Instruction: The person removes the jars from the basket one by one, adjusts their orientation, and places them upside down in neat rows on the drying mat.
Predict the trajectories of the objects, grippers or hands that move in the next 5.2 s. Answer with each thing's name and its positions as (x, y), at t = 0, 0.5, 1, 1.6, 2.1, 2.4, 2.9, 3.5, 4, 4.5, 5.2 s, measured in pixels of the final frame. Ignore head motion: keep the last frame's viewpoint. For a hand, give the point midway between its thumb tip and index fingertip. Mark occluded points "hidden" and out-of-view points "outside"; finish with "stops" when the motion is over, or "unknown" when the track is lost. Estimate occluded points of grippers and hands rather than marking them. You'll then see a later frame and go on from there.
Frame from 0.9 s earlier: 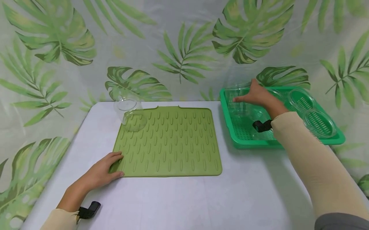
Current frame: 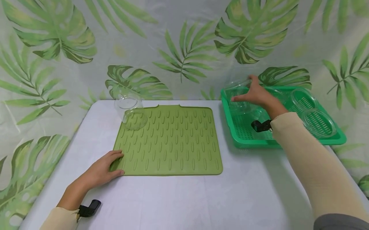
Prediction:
clear plastic jar: (239, 97) (238, 88) (238, 82) (243, 79) (242, 82) (239, 84) (229, 86) (218, 90) (210, 101) (206, 107) (202, 109)
right hand: (242, 86) (240, 79) (242, 76) (247, 78) (247, 81) (243, 84) (235, 87) (225, 91) (216, 103) (211, 109) (207, 111)

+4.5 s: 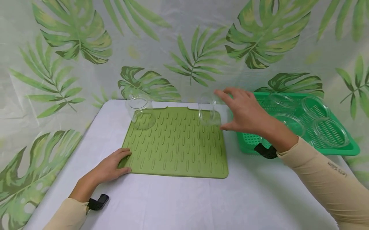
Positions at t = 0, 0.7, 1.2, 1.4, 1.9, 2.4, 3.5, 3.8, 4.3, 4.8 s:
clear plastic jar: (214, 109) (211, 111) (210, 111) (208, 110) (205, 110) (202, 113) (199, 118) (199, 118) (200, 119) (202, 120)
left hand: (135, 159) (143, 149) (153, 123) (160, 122) (178, 117) (194, 115) (200, 117) (199, 119) (196, 120) (194, 120)
right hand: (220, 111) (216, 113) (215, 113) (215, 112) (212, 111) (209, 115) (207, 119) (206, 122) (209, 122) (214, 120)

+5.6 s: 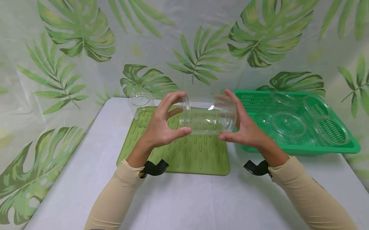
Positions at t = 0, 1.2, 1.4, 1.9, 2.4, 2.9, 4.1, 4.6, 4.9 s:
clear plastic jar: (208, 115) (206, 110) (206, 109) (211, 107) (221, 104) (228, 105) (237, 105) (231, 101) (228, 101)
left hand: (191, 110) (186, 103) (186, 104) (186, 110) (168, 134) (148, 147) (137, 157) (138, 156) unknown
right hand: (222, 114) (224, 106) (225, 105) (230, 100) (237, 99) (243, 99) (248, 98) (241, 95) (238, 95)

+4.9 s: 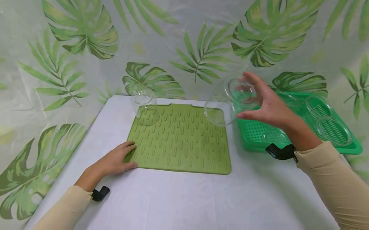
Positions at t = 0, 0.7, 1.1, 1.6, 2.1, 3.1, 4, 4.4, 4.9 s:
clear plastic jar: (231, 101) (212, 103) (203, 102) (192, 104) (186, 103) (179, 104) (175, 108) stops
right hand: (242, 95) (218, 95) (208, 94) (197, 96) (192, 97) (185, 98) (181, 100) unknown

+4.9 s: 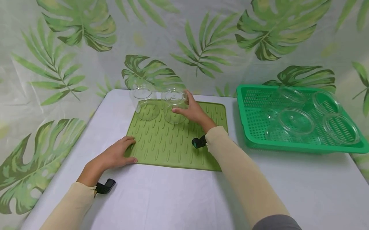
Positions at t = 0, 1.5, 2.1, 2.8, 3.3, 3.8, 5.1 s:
clear plastic jar: (289, 126) (289, 126) (289, 126) (289, 126) (289, 126) (286, 126) (308, 115)
right hand: (181, 99) (200, 91) (227, 92) (284, 101) (294, 116) (295, 121) (314, 109)

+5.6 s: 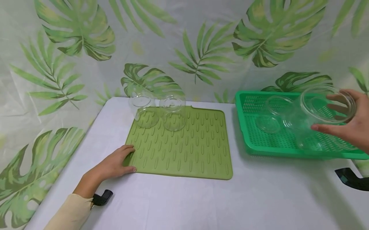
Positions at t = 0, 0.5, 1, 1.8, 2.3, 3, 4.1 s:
clear plastic jar: (317, 112) (311, 105) (307, 98) (294, 88) (275, 89) (264, 90) (251, 94)
right hand: (326, 107) (319, 101) (312, 91) (300, 83) (279, 84) (269, 89) (253, 96)

